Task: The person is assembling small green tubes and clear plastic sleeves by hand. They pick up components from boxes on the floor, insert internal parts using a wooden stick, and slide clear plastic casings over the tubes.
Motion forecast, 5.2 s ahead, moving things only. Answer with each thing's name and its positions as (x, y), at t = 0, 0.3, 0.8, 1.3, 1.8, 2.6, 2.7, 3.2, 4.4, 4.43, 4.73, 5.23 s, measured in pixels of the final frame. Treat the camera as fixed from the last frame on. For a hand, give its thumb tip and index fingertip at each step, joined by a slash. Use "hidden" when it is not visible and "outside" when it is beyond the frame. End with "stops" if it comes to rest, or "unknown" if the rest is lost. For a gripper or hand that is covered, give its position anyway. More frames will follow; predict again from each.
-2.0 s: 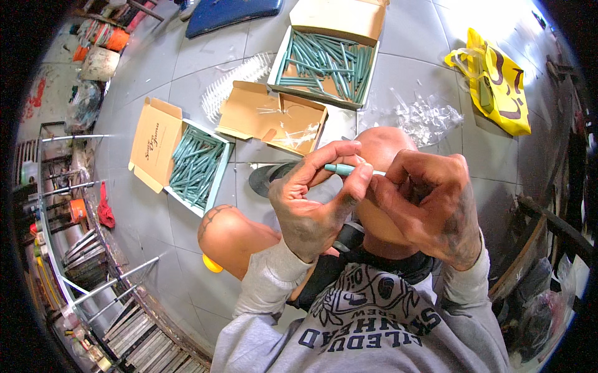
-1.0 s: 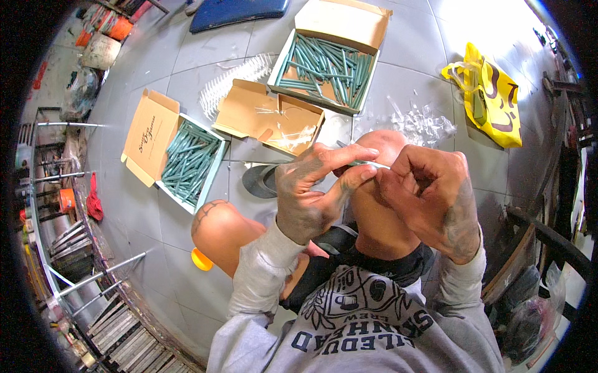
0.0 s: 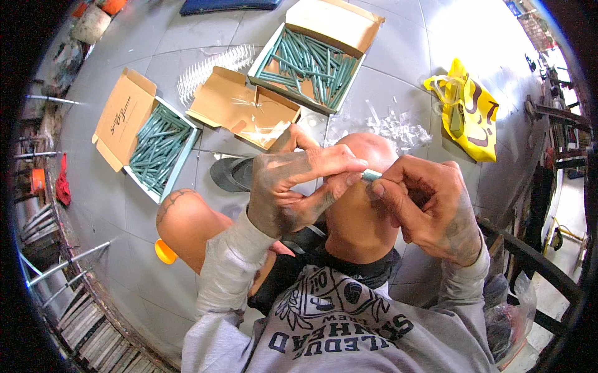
clear plastic label strip with white lettering: hidden hidden hidden (369, 183) (388, 200) (357, 173) (358, 174) (356, 169) (343, 175) (342, 175) (347, 182) (352, 185)
left hand: (349, 180)/(356, 164) (348, 177)/(355, 163) (350, 168)/(355, 158) (355, 169)/(354, 165) (353, 171)/(353, 160) (356, 171)/(353, 159) (356, 172)/(353, 159) (361, 176)/(356, 163) (361, 178)/(354, 166) stops
right hand: (383, 185)/(389, 197) (387, 188)/(393, 202) (376, 184)/(386, 198) (384, 200)/(389, 199) (378, 195)/(396, 182) (394, 185)/(396, 178) (395, 185)/(397, 179) (395, 188)/(397, 180) (388, 188)/(400, 189) (388, 188)/(401, 189) (391, 191)/(405, 191) (397, 190)/(409, 190)

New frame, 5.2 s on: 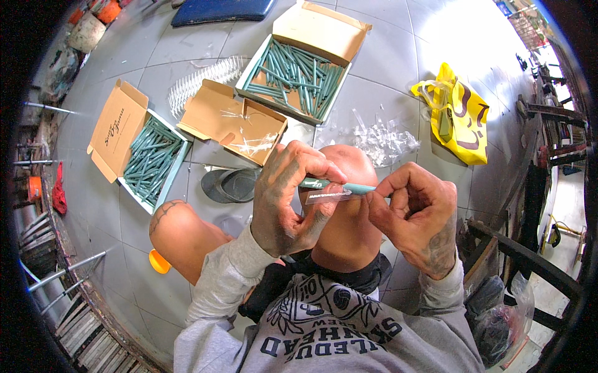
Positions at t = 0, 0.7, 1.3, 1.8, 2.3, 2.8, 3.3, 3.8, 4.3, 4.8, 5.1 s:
green pen: (336, 186) (338, 187) (338, 186) (340, 183) (328, 175) (330, 177) (334, 179) (335, 178) (337, 179) stops
clear plastic label strip with white lettering: (328, 196) (333, 196) (334, 192) (326, 180) (332, 169) (337, 162) (342, 162) (341, 169) (347, 177) (352, 184) (353, 185)
left hand: (340, 192)/(329, 177) (337, 193)/(330, 177) (337, 191)/(332, 178) (334, 185)/(307, 149) (334, 181)/(302, 144) (333, 175)/(306, 141) (337, 174)/(332, 166) (337, 175)/(334, 165) (337, 177)/(335, 167) stops
right hand: (375, 199)/(387, 199) (378, 200)/(390, 198) (353, 196)/(372, 189) (359, 191)/(362, 158) (348, 184)/(351, 172) (362, 181)/(360, 157) (378, 213)/(370, 197) (383, 206)/(379, 195) (391, 203)/(388, 195) (398, 207)/(395, 199) (401, 210)/(400, 200)

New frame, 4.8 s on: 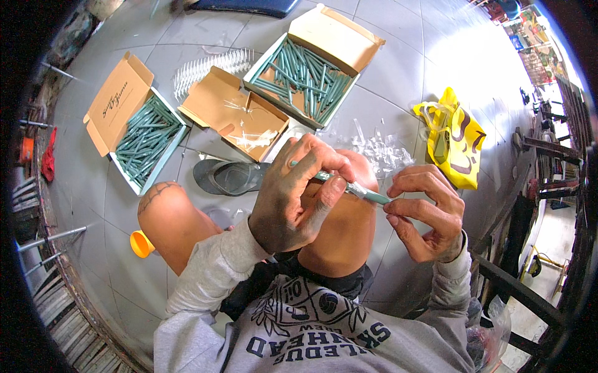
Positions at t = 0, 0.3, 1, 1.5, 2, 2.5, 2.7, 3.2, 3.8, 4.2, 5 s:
green pen: (343, 184) (344, 185) (345, 186) (342, 181) (348, 184) (352, 186) (352, 188) (349, 169) (226, 149) (220, 171) (236, 150)
clear plastic label strip with white lettering: (355, 189) (356, 190) (368, 188) (350, 183) (345, 185) (353, 185) (357, 188) (353, 170) (205, 116) (213, 137) (227, 89)
left hand: (342, 180)/(341, 172) (343, 180)/(341, 174) (341, 183)/(337, 168) (340, 184)/(321, 146) (342, 185)/(324, 145) (340, 185)/(323, 145) (340, 185)/(323, 145) (336, 164)/(309, 108) (162, 72)/(207, 72) (171, 104)/(218, 92) (191, 87)/(241, 74)
right hand: (395, 217)/(394, 209) (397, 221)/(398, 211) (387, 207)/(387, 185) (361, 190)/(364, 181) (362, 234)/(377, 205) (395, 217)/(391, 206) (402, 218)/(399, 207) (381, 196)/(379, 167) (281, 48)/(238, 55) (209, 183)/(206, 153) (227, 108)/(228, 113)

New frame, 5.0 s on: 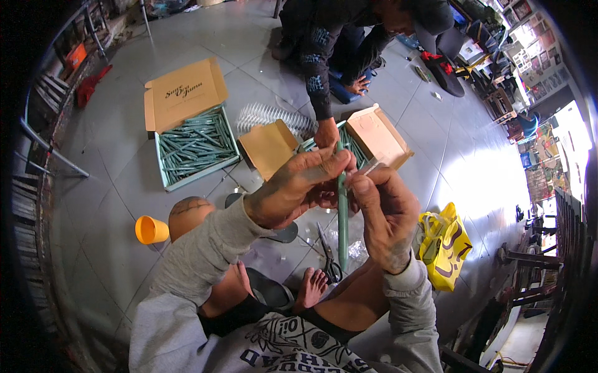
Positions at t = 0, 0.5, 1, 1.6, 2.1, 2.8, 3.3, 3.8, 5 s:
green pen: (343, 205) (333, 198) (331, 197) (328, 190) (326, 190) (324, 186) (326, 188) (323, 198) (327, 197)
clear plastic label strip with white lettering: (363, 172) (344, 163) (345, 175) (339, 172) (333, 173) (328, 182) (341, 174) (337, 181) (338, 192)
left hand: (339, 155)/(361, 163) (328, 152)/(350, 154) (341, 148)/(352, 159) (339, 144)/(342, 156) (330, 144)/(340, 154) (326, 134)/(336, 146) (330, 138)/(339, 151) (335, 150)/(349, 156) (343, 151)/(352, 165)
right hand: (364, 183)/(352, 183) (349, 216)/(351, 196) (359, 217)/(361, 202) (356, 225)/(358, 212) (354, 229)/(352, 214) (342, 235)/(340, 223) (344, 223)/(341, 212) (354, 205)/(360, 159) (345, 192)/(351, 186)

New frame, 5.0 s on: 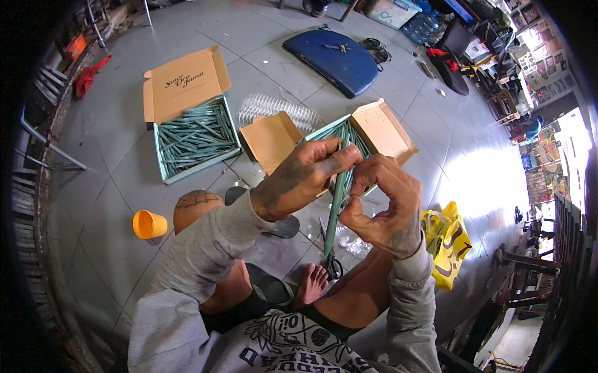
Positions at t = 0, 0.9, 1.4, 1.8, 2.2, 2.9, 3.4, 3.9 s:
green pen: (336, 197) (338, 197) (333, 185) (338, 176) (333, 186) (333, 177) (331, 171) (329, 169)
clear plastic label strip with white lettering: (348, 193) (349, 194) (358, 178) (360, 169) (344, 174) (344, 180) (340, 178) (334, 175)
left hand: (355, 150)/(363, 164) (355, 149)/(365, 162) (340, 132)/(353, 150) (337, 132)/(351, 134) (342, 131)/(351, 144) (337, 128)/(360, 127) (333, 118)/(355, 118) (328, 112)/(356, 114)
right hand: (355, 192)/(362, 187) (351, 196)/(358, 188) (360, 209)/(374, 174) (340, 212)/(359, 201) (364, 215)/(371, 204) (354, 226)/(363, 219) (348, 230)/(354, 221) (342, 231)/(345, 224)

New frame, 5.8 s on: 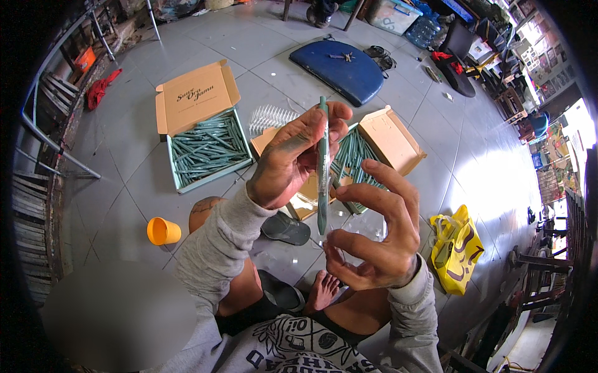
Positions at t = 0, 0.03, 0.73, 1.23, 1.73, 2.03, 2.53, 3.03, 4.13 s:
clear plastic label strip with white lettering: (324, 177) (324, 177) (327, 186) (328, 188) (327, 190) (324, 188) stops
left hand: (318, 112)/(346, 113) (318, 112)/(346, 113) (328, 122)/(356, 125) (330, 133)/(354, 125) (326, 132)/(352, 124) (324, 126)/(349, 123) (318, 121)/(347, 120) (322, 127)/(347, 123) (313, 122)/(347, 135)
right hand: (338, 245)/(340, 237) (338, 244)/(340, 237) (344, 208)/(347, 189) (345, 220)/(348, 205) (342, 235)/(340, 218) (337, 237)/(338, 218) (334, 231)/(329, 225) (332, 236)/(332, 226) (330, 237)/(327, 224)

